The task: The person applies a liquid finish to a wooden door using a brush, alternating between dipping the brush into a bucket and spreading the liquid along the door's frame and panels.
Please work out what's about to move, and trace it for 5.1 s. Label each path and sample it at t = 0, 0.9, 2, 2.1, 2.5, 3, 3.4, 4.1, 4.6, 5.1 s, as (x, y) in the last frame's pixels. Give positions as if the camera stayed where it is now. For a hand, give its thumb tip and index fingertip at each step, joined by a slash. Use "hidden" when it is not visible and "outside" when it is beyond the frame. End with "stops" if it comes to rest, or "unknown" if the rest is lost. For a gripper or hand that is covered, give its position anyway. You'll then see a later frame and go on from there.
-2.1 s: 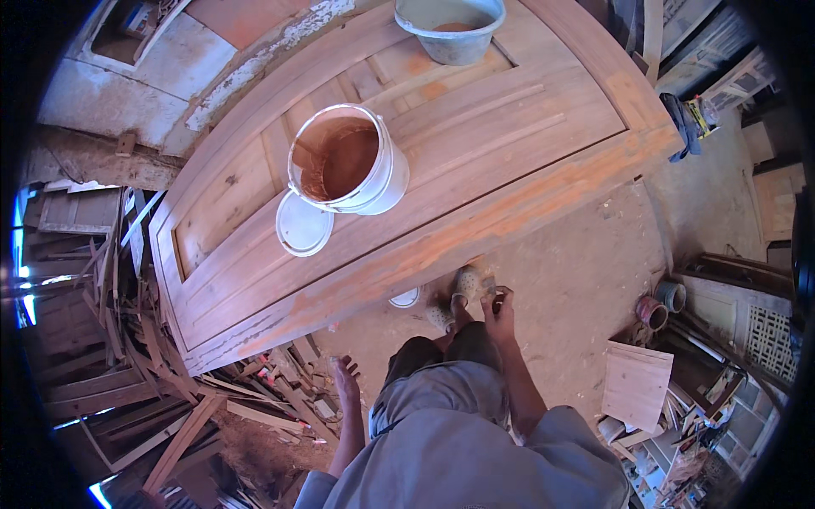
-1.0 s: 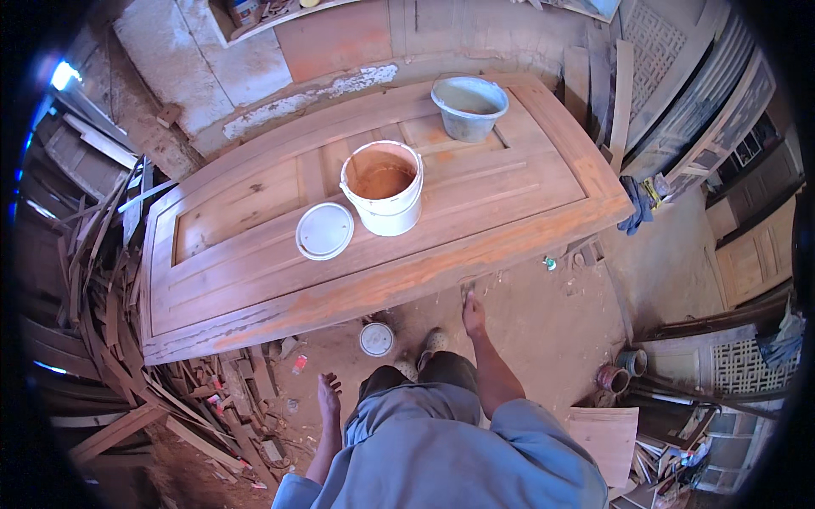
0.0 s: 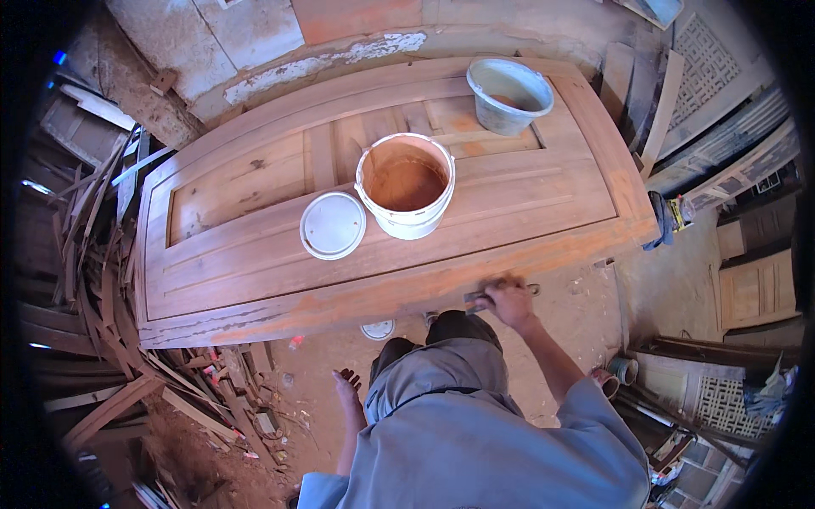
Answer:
metal putty knife with wooden handle: (490, 298) (435, 193) (470, 178) (447, 181) (487, 205) (475, 173) (456, 167) (426, 186) (433, 181) (428, 175)
right hand: (480, 304)/(491, 297) (462, 211)/(448, 190) (481, 186)/(472, 180) (475, 189)/(460, 174) (515, 214)/(493, 198) (504, 157)/(480, 161) (487, 163)/(467, 158) (433, 194)/(435, 196) (441, 168)/(446, 180) (456, 175)/(452, 170)

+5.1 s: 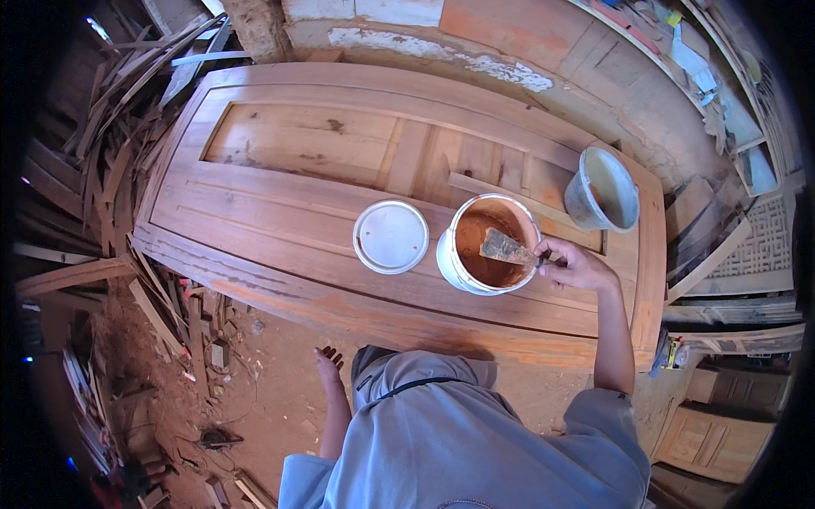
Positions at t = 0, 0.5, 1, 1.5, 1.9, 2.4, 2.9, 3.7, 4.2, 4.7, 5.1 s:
metal putty knife with wooden handle: (516, 253) (516, 240) (478, 290) (335, 327) (316, 318) (315, 316) (306, 316) (295, 308) (302, 304) (297, 318) (291, 310)
left hand: (313, 348)/(327, 346) (313, 352)/(328, 350) (303, 350)/(317, 350) (192, 281)/(207, 281) (191, 266)/(202, 281) (191, 266)/(201, 284) (193, 265)/(208, 282) (192, 265)/(206, 285) (190, 267)/(205, 283) (167, 266)/(188, 270) (171, 257)/(190, 267)
right hand: (540, 270)/(538, 261) (521, 260)/(527, 251) (486, 301)/(479, 275) (329, 337)/(334, 320) (308, 326)/(320, 311) (308, 319)/(319, 306) (299, 320)/(310, 304) (289, 319)/(298, 303) (302, 317)/(302, 300) (293, 326)/(302, 308) (285, 316)/(296, 299)

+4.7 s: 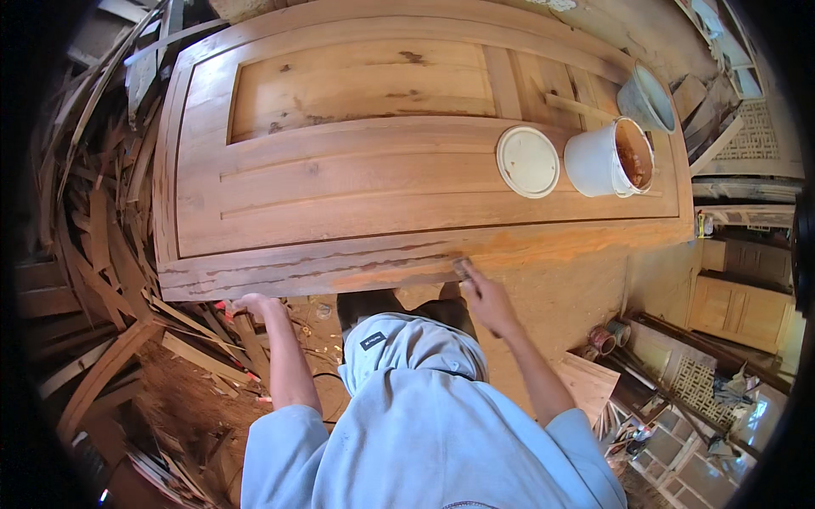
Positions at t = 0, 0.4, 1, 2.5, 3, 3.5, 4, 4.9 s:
metal putty knife with wooden handle: (467, 275) (446, 270) (431, 267) (419, 271) (411, 278) (403, 271) (462, 271) (401, 274)
left hand: (231, 298)/(254, 288) (230, 285)/(255, 284) (228, 281)/(254, 282) (227, 285)/(255, 286) (227, 286)/(254, 287) (229, 288)/(258, 287) (208, 297)/(240, 297) (205, 293)/(235, 291)
right hand: (468, 286)/(466, 263) (441, 280)/(447, 257) (425, 283)/(432, 260) (414, 283)/(420, 259) (408, 293)/(413, 269) (408, 288)/(399, 266) (463, 280)/(459, 259) (396, 289)/(403, 267)

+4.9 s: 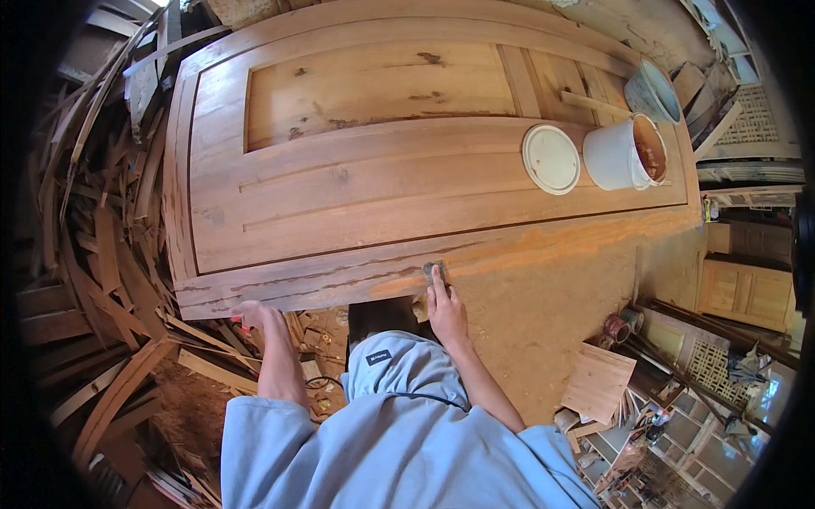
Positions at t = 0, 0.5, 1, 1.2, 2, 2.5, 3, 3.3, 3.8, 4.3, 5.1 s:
metal putty knife with wooden handle: (434, 277) (424, 293) (488, 263) (455, 279) (418, 283) (411, 278) (509, 272) (551, 334) (606, 250) (596, 264) (620, 255)
left hand: (227, 310)/(258, 306) (231, 308)/(262, 304) (236, 306)/(266, 307) (233, 306)/(264, 306) (231, 305)/(263, 304) (232, 308)/(264, 306) (232, 302)/(260, 303) (225, 298)/(248, 293) (368, 310)/(372, 312) (467, 294)/(458, 294) (400, 319)/(405, 319)
right hand: (430, 293)/(436, 270) (422, 305)/(426, 280) (488, 273)/(483, 261) (457, 289)/(454, 266) (415, 297)/(419, 274) (417, 294)/(409, 274) (501, 276)/(501, 266) (570, 319)/(561, 320) (610, 248)/(601, 254) (595, 264)/(590, 266) (623, 252)/(623, 253)

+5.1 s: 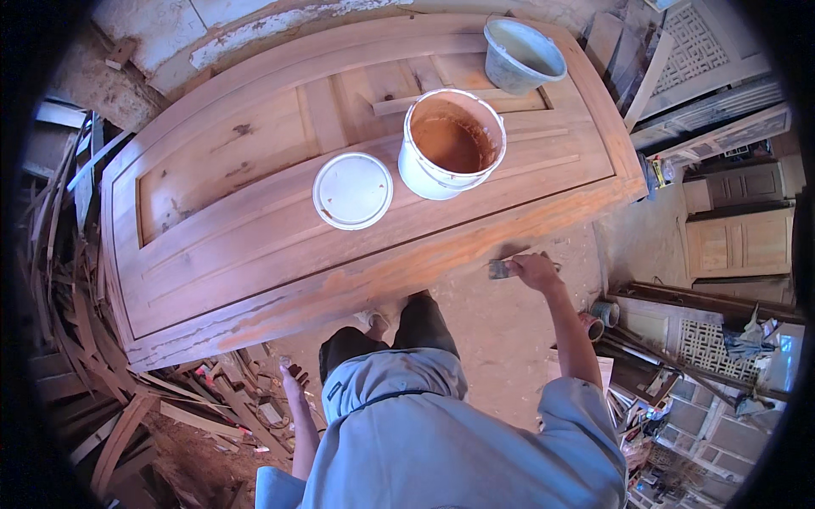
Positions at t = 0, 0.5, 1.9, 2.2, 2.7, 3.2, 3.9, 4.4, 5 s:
metal putty knife with wooden handle: (508, 267) (537, 169) (462, 153) (471, 160) (474, 133) (466, 155) (478, 143) (477, 146) (481, 153)
left hand: (279, 366)/(294, 364) (305, 344)/(319, 344) (348, 363)/(357, 356) (352, 365)/(360, 361) (349, 352)/(358, 350) stops
right hand: (509, 264)/(514, 264) (543, 199)/(540, 159) (467, 154)/(469, 158) (477, 156)/(483, 160) (494, 130)/(490, 135) (469, 158)/(473, 159) (503, 155)/(500, 147) (495, 162)/(494, 143) (496, 171)/(494, 158)

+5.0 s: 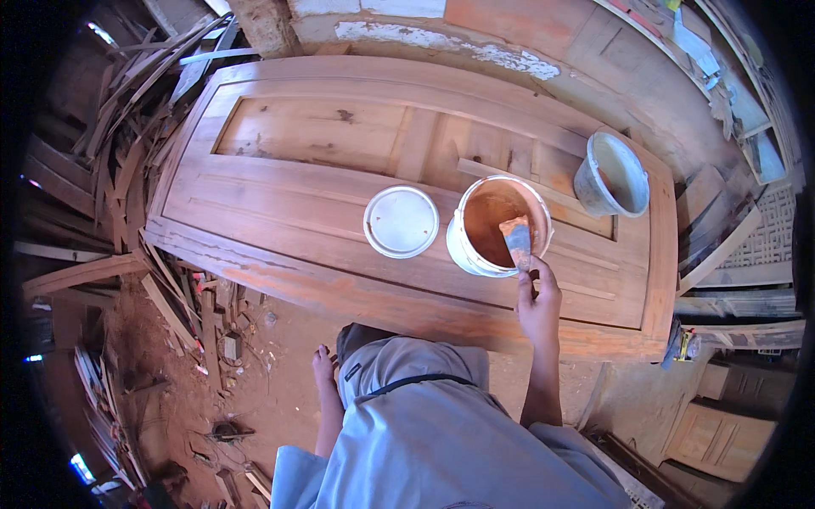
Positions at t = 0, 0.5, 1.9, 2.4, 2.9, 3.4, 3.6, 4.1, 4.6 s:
metal putty knife with wooden handle: (521, 252) (533, 278) (254, 283) (245, 276) (234, 277) (231, 269) (248, 271) (250, 282) (236, 274)
left hand: (319, 344)/(327, 347) (302, 352)/(307, 355) (174, 237)/(188, 245) (175, 238)/(190, 248) (174, 242)/(190, 252) (173, 244)/(191, 253) (175, 245)/(194, 255) (155, 247)/(174, 245) (154, 237)/(173, 245)
right hand: (524, 275)/(529, 263) (534, 286)/(533, 270) (246, 291)/(259, 278) (235, 285)/(249, 273) (228, 284)/(239, 270) (228, 277)/(231, 264) (247, 281)/(249, 269) (247, 279)/(255, 268) (227, 282)/(239, 270)

